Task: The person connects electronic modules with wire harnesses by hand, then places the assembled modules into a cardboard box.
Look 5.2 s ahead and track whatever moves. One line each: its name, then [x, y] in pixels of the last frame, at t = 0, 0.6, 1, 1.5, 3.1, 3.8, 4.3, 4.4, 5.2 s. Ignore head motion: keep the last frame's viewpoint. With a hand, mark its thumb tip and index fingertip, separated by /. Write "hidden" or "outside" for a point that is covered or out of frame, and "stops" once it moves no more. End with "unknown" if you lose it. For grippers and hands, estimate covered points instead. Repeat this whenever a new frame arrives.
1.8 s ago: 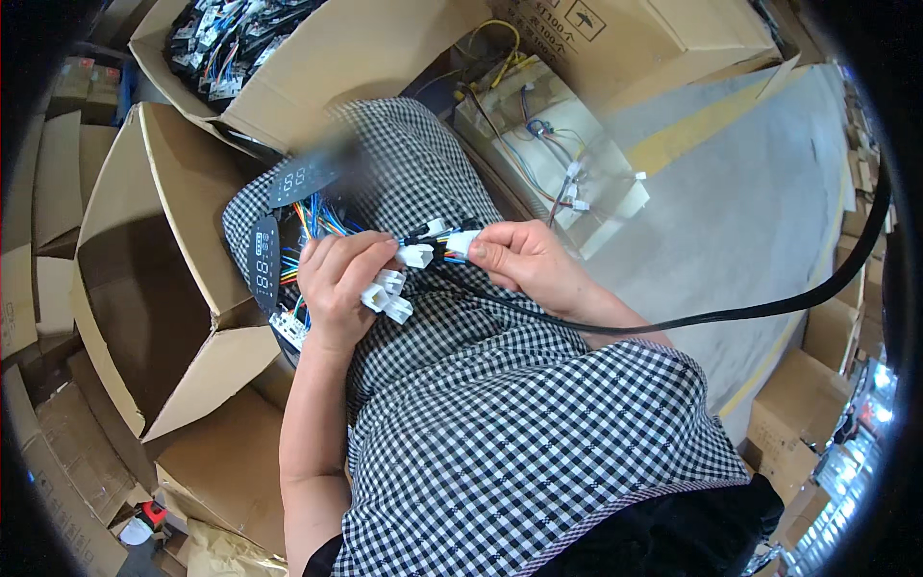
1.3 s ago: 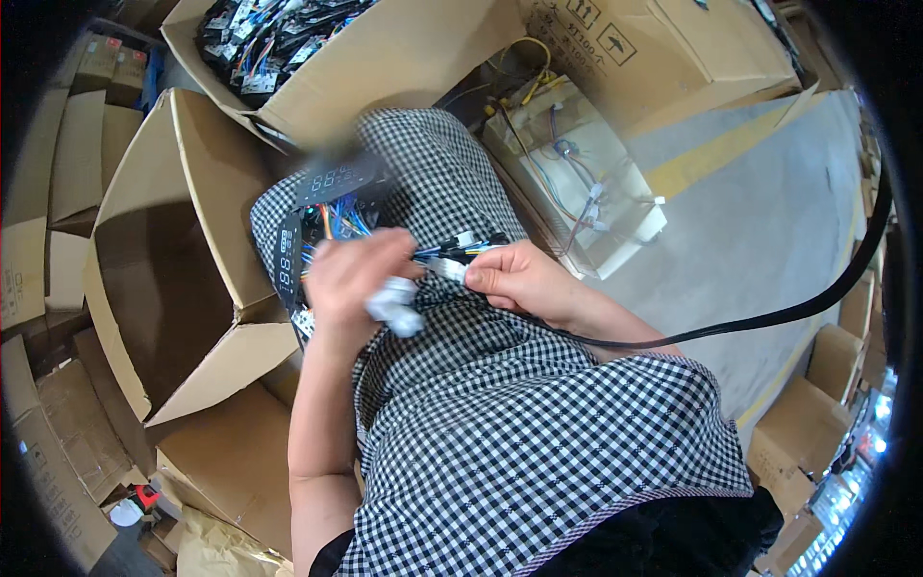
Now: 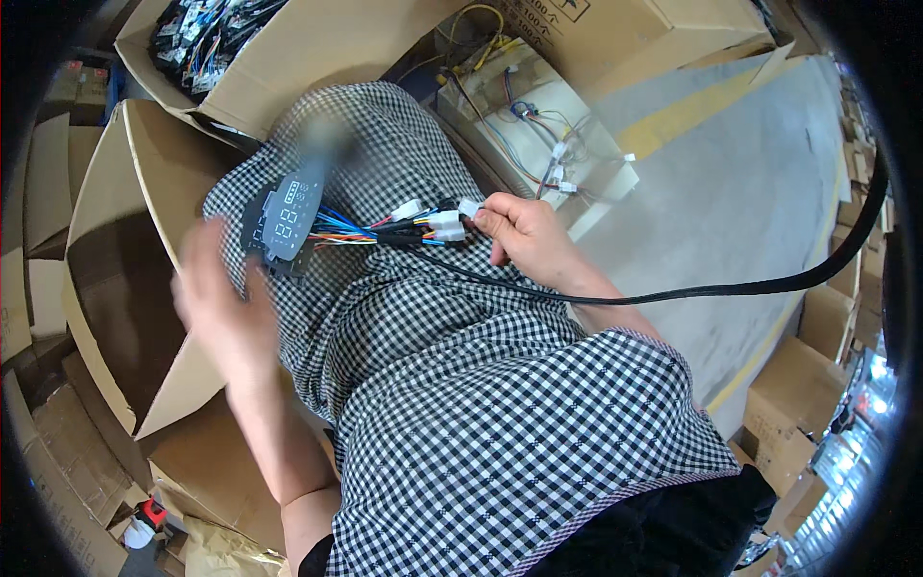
white test cable connector: [470, 208] [454, 238] [453, 252] [469, 209] [444, 243] [421, 245] [383, 258] [371, 230] [257, 153]
bunch of wired display modules: [314, 228] [305, 229] [301, 231] [292, 236] [286, 264] [276, 257] [252, 255] [239, 256] hidden
left hand: [249, 267]/[229, 225] [419, 245]/[418, 232] [426, 249]/[414, 251] [412, 253]/[403, 234] [386, 257]/[401, 225] [378, 258]/[392, 221] [377, 294]/[348, 232] [326, 282]/[295, 239] [169, 66]/[163, 49]
right hand: [474, 218]/[477, 232] [473, 246]/[474, 238] [479, 252]/[473, 242] [476, 229]/[474, 225] [457, 246]/[459, 249] [441, 249]/[442, 245] [407, 264]/[392, 249] [391, 238]/[382, 223] [271, 157]/[274, 146]

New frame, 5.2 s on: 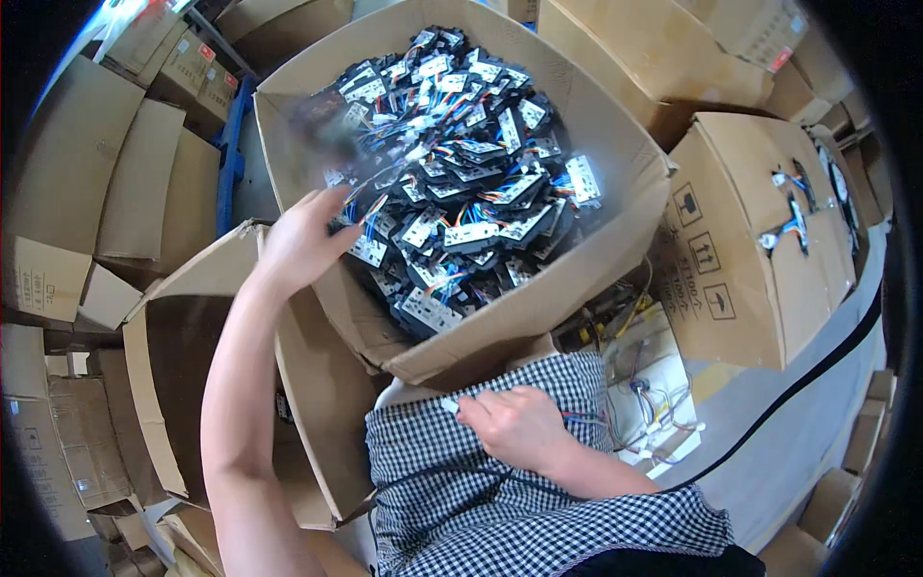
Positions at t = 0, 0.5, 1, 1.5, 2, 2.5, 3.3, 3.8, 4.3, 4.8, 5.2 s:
white test cable connector: [450, 407] [431, 440] [431, 450] [430, 450] [427, 468] [505, 422] [565, 477] [548, 498] [591, 477] [587, 504] [571, 517]
bunch of wired display modules: hidden hidden hidden hidden [330, 157] [281, 470] [448, 490] [433, 488] [473, 514] [471, 502] [462, 501]
left hand: [356, 230]/[347, 192] [336, 195]/[330, 191] [390, 158]/[380, 115] [393, 152]/[372, 133] [357, 130]/[349, 132] [343, 440]/[322, 404] [524, 495]/[520, 486] [527, 508]/[526, 497] [488, 531]/[486, 527] [541, 511]/[546, 500] [543, 525]/[554, 513]
right hand: [464, 419]/[468, 409] [452, 446]/[453, 434] [465, 463]/[455, 446] [469, 465]/[451, 444] [461, 472]/[447, 455] [513, 440]/[507, 429] [570, 489]/[567, 478] [563, 501]/[559, 497] [597, 485]/[598, 478] [593, 513]/[594, 505] [581, 522]/[578, 516]

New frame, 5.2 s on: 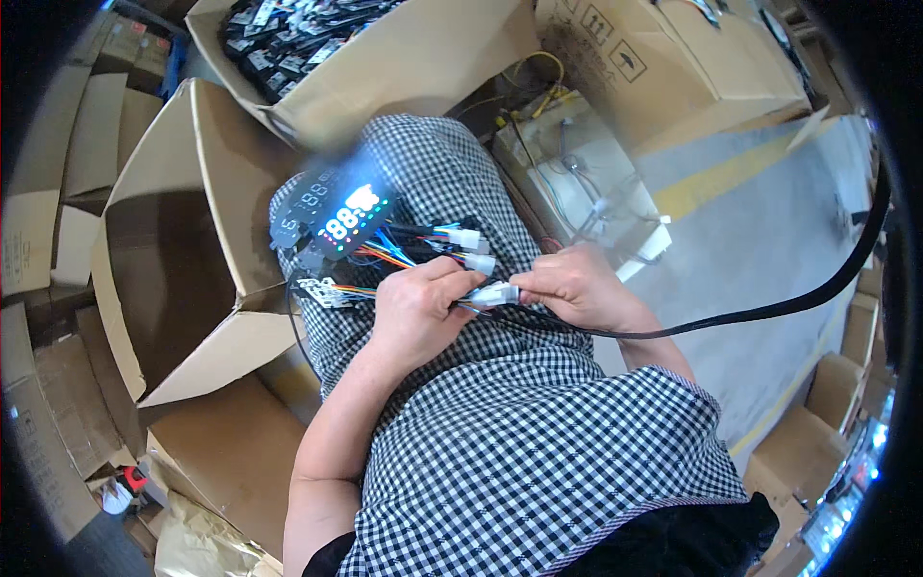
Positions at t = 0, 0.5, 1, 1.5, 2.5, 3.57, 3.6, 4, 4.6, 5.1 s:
white test cable connector: [506, 293] [522, 238] [486, 236] [465, 268] [454, 253] [521, 220] [520, 223] [532, 248] [501, 276] [497, 293]
bunch of wired display modules: [353, 267] [298, 387] [320, 290] [312, 301] [303, 300] [145, 304] [161, 304] hidden hidden hidden
bunch of wired display modules: hidden [332, 219] [332, 219] [332, 219] [332, 219] [332, 219] [332, 219] [332, 219] [359, 250] [357, 257]
left hand: [471, 307]/[478, 282] [308, 331]/[294, 304] [438, 260]/[431, 247] [432, 289]/[421, 263] [392, 285]/[403, 262] [124, 303]/[121, 298] [147, 287]/[142, 284] [259, 238]/[265, 207] [478, 288]/[473, 269] [479, 302]/[474, 283]
right hand: [522, 299]/[515, 291] [532, 250]/[529, 242] [503, 248]/[503, 235] [492, 269]/[481, 257] [474, 264]/[471, 245] [535, 237]/[530, 217] [535, 239]/[530, 219] [545, 262]/[541, 245] [522, 282]/[516, 268] [519, 293]/[517, 285]

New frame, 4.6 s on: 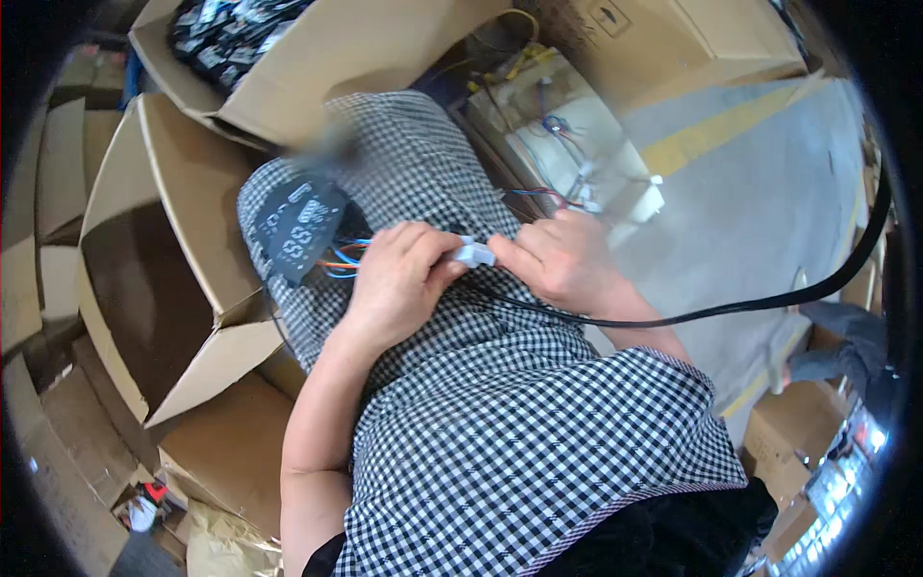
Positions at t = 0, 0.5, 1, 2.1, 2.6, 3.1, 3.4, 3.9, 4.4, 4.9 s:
white test cable connector: [483, 255] [480, 272] [479, 221] [439, 254] [452, 255] [451, 259] [439, 262] [441, 254] [441, 257] [507, 228]
bunch of wired display modules: [329, 245] [330, 252] [338, 252] [311, 246] [308, 245] [309, 248] [305, 247] [312, 245] [314, 246] [304, 251]
left hand: [460, 268]/[453, 249] [462, 283]/[455, 265] [415, 277]/[424, 260] [403, 277]/[403, 255] [408, 266]/[415, 248] [409, 267]/[413, 251] [401, 268]/[407, 252] [403, 280]/[411, 251] [376, 277]/[379, 251] [342, 300]/[324, 299]
right hand: [505, 259]/[498, 245] [503, 270]/[500, 263] [502, 238]/[502, 230] [454, 272]/[452, 256] [462, 253]/[465, 273] [463, 257]/[467, 282] [451, 255]/[459, 283] [449, 255]/[446, 274] [451, 264]/[451, 282] [514, 232]/[514, 247]

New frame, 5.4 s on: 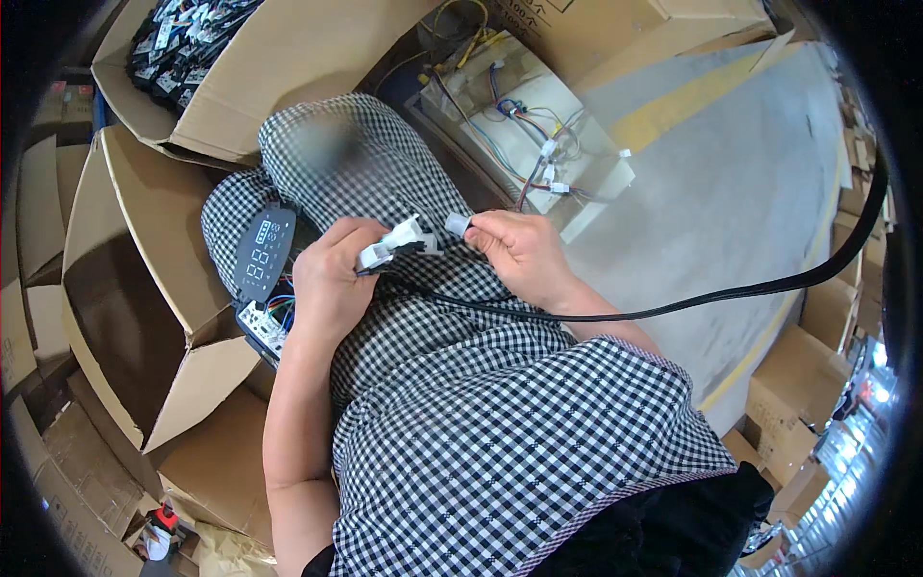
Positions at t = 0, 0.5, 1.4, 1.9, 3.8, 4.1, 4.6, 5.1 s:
white test cable connector: [457, 224] [440, 239] [366, 232] [312, 169] [196, 281] hidden hidden hidden
bunch of wired display modules: [283, 288] [280, 296] [251, 315] [84, 349] hidden hidden hidden hidden
left hand: [372, 253]/[384, 236] [385, 249]/[375, 238] [279, 300]/[267, 252] [58, 351]/[54, 330] unknown
right hand: [466, 236]/[467, 228] [459, 246]/[464, 244] [384, 236]/[370, 218] [322, 181]/[321, 172] [219, 266]/[224, 266] [208, 254]/[220, 245] [198, 222]/[207, 222] [267, 300]/[277, 285]

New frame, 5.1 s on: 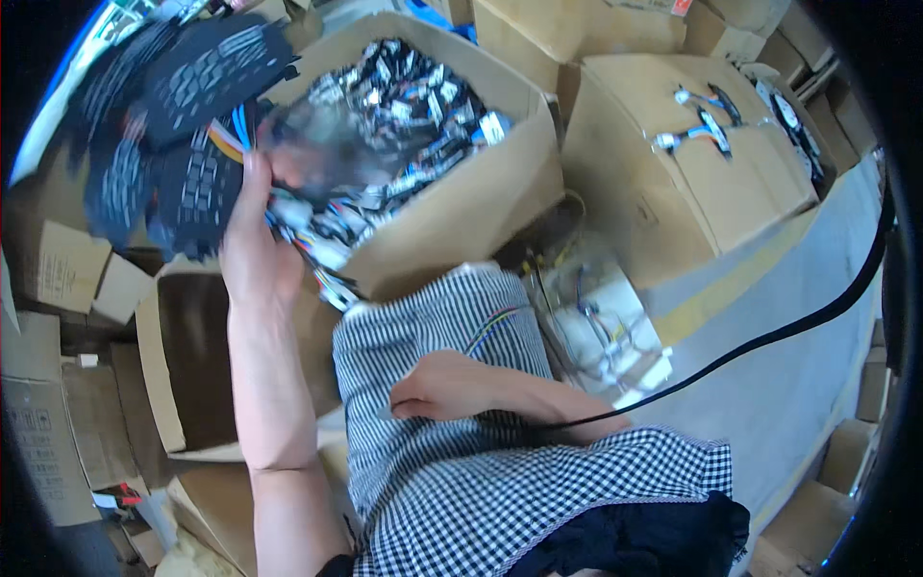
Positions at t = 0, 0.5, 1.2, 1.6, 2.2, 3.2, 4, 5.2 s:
white test cable connector: hidden [516, 457] [533, 383] [543, 394] [521, 398] [541, 362] hidden [616, 369]
bunch of wired display modules: [224, 144] [415, 375] [432, 394] [422, 379] [415, 384] [409, 374] [405, 396] [491, 394]
left hand: [250, 162]/[276, 145] [422, 359]/[436, 347] [431, 458]/[428, 449] [499, 404]/[505, 390] [501, 403]/[505, 392] [497, 378]/[511, 365] [512, 402]/[532, 384] [504, 365]/[539, 334]
right hand: [397, 417]/[403, 408] [524, 461]/[522, 460] [537, 392]/[533, 392] [546, 405]/[546, 399] [527, 413]/[523, 405] [552, 373]/[549, 369] [564, 403]/[558, 394] [602, 379]/[597, 377]

